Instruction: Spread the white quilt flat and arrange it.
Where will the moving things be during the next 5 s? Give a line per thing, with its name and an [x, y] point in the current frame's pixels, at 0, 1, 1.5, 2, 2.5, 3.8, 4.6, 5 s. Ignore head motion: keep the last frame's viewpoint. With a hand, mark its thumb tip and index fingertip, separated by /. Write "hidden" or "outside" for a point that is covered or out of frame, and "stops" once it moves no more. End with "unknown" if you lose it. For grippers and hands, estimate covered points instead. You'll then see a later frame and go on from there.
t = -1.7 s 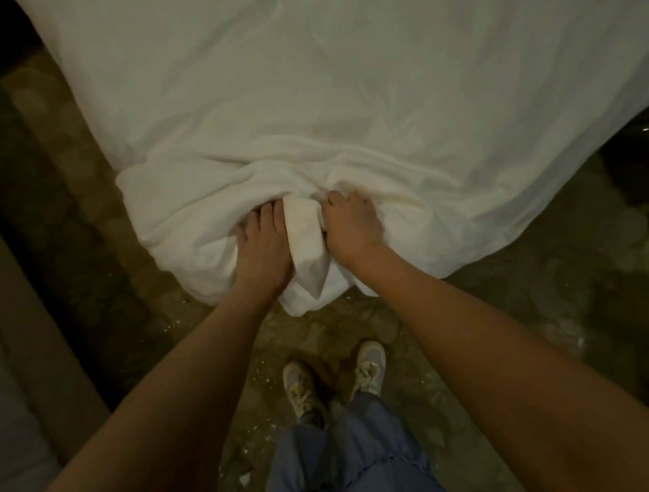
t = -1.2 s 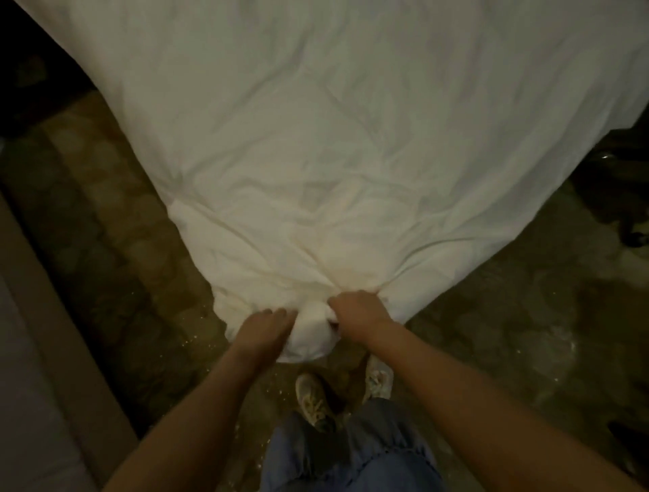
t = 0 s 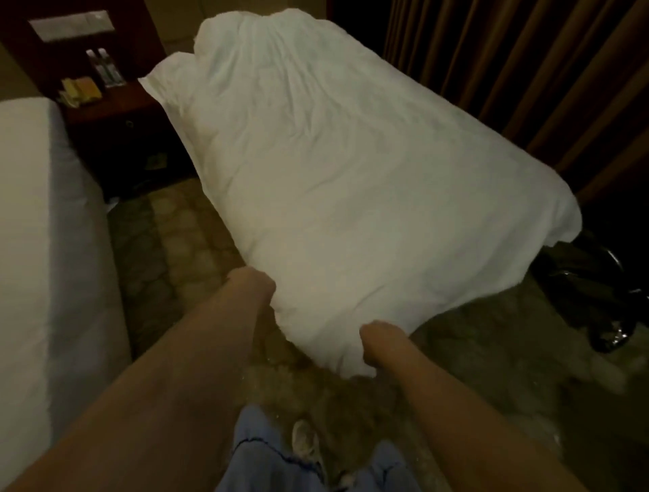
white quilt: [345, 178] [345, 178] [345, 178] [345, 178] [345, 178] [264, 67] [247, 62] [267, 80]
left hand: [272, 302]/[271, 288] [155, 157]/[159, 149] [127, 86]/[134, 81] [124, 39]/[130, 39] [155, 26]/[160, 26] [178, 52]/[179, 55] [157, 34]/[160, 35] [178, 36]/[185, 37]
right hand: [370, 348]/[367, 335] [204, 158]/[207, 158] [169, 100]/[172, 102] [160, 55]/[159, 55] [179, 25]/[180, 28] [192, 42]/[193, 45] [177, 31]/[174, 23] [197, 48]/[200, 43]

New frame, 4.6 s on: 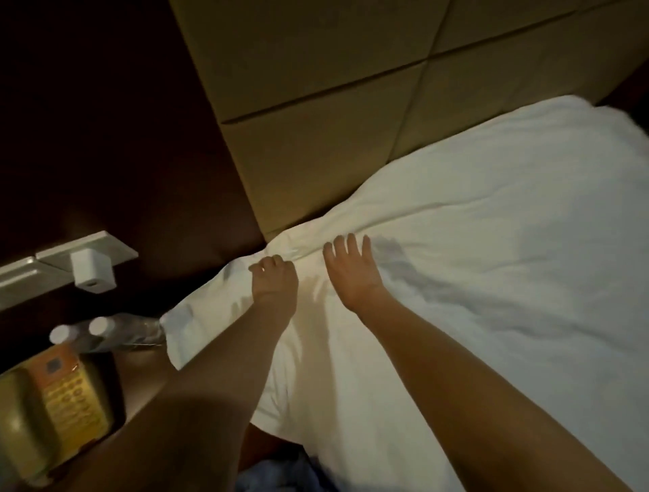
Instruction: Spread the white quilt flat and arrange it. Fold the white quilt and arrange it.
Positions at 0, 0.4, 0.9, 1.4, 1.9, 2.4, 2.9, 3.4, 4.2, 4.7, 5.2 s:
white quilt: [497, 304] [581, 409] [581, 409] [552, 485] outside outside outside [637, 444] [646, 465] [571, 427] [617, 425]
left hand: [281, 278]/[281, 264] [387, 375]/[399, 351] outside/[518, 488] outside outside outside outside outside outside outside/[512, 484] [490, 461]/[518, 454]
right hand: [345, 269]/[332, 233] [464, 441]/[466, 407] outside outside outside outside outside outside outside outside outside/[577, 462]

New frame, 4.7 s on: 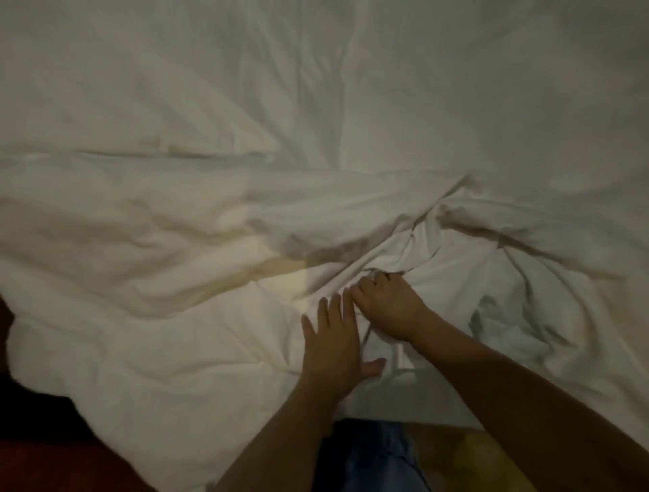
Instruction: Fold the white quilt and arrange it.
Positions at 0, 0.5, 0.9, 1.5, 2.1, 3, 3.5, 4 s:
white quilt: [375, 183] [378, 141] [420, 44] [471, 38] [292, 68] outside outside [259, 3]
left hand: [380, 354]/[342, 290] [277, 318]/[279, 289] [299, 152]/[239, 40] [145, 134]/[142, 56] [145, 268]/[23, 177] outside [109, 104]/[100, 27] [133, 135]/[137, 99]
right hand: [363, 292]/[363, 294] [311, 334]/[314, 240] [329, 102]/[320, 64] [265, 172]/outside [65, 80]/[47, 62] outside [219, 90]/[186, 30] [204, 135]/[185, 70]

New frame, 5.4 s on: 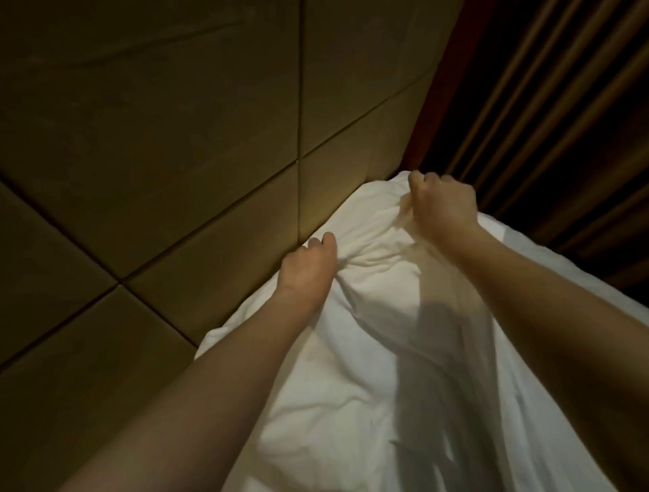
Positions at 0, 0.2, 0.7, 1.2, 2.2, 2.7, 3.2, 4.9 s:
white quilt: [446, 345] [439, 323] [413, 338] [365, 328] [530, 430] [597, 416] [522, 378] [385, 326]
left hand: [317, 255]/[321, 240] [289, 300]/[284, 283] [301, 314]/[280, 307] [266, 275]/[246, 276] [378, 415]/[399, 394] [505, 328]/[516, 317] [430, 326]/[430, 322] [286, 294]/[266, 283]
right hand: [429, 193]/[423, 181] [359, 276]/[368, 256] [378, 322]/[383, 273] [349, 219]/[347, 204] outside outside [556, 480]/[564, 464] [350, 267]/[350, 251]

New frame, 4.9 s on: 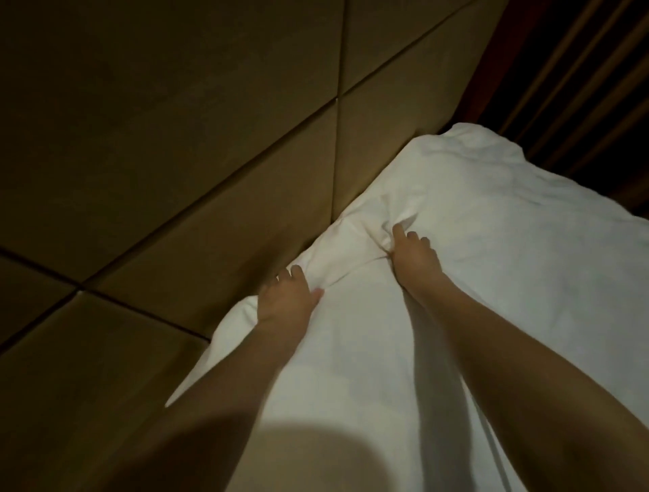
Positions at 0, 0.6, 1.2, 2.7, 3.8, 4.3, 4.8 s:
white quilt: [446, 325] [627, 439] outside outside outside outside outside
left hand: [319, 282]/[293, 267] [492, 457]/[522, 429] [546, 465]/[565, 454] outside outside outside outside
right hand: [398, 248]/[398, 226] outside outside outside unknown

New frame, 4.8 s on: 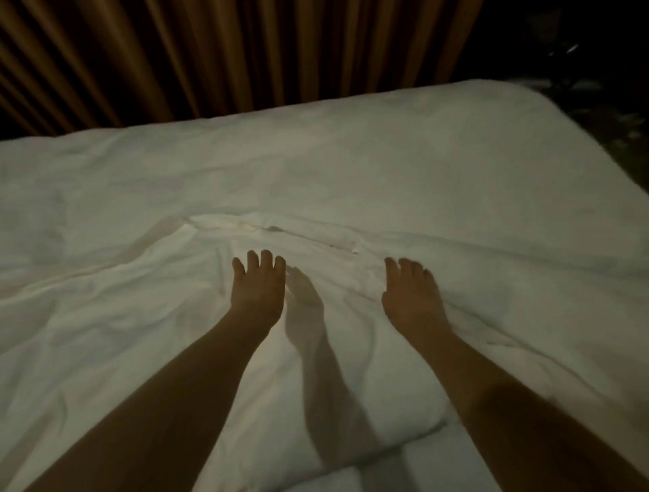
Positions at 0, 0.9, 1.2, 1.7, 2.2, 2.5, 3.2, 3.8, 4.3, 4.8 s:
white quilt: [304, 243] [442, 256] [477, 234] [500, 213] [482, 192] [512, 220] [577, 195] [504, 205] [511, 214] [573, 189]
left hand: [271, 280]/[278, 249] [490, 328]/[510, 289] [532, 255]/[533, 244] [531, 254]/[542, 235] [532, 165]/[537, 124] [571, 246]/[564, 217] outside [603, 262]/[580, 247] [611, 275]/[596, 265] outside/[641, 231]
right hand: [400, 296]/[396, 269] [576, 342]/[575, 315] [610, 306]/[605, 278] [645, 202]/[625, 195] [590, 161]/[583, 138] [633, 258]/[615, 231] outside [611, 274]/[598, 256] [620, 275]/[612, 260] outside/[646, 236]

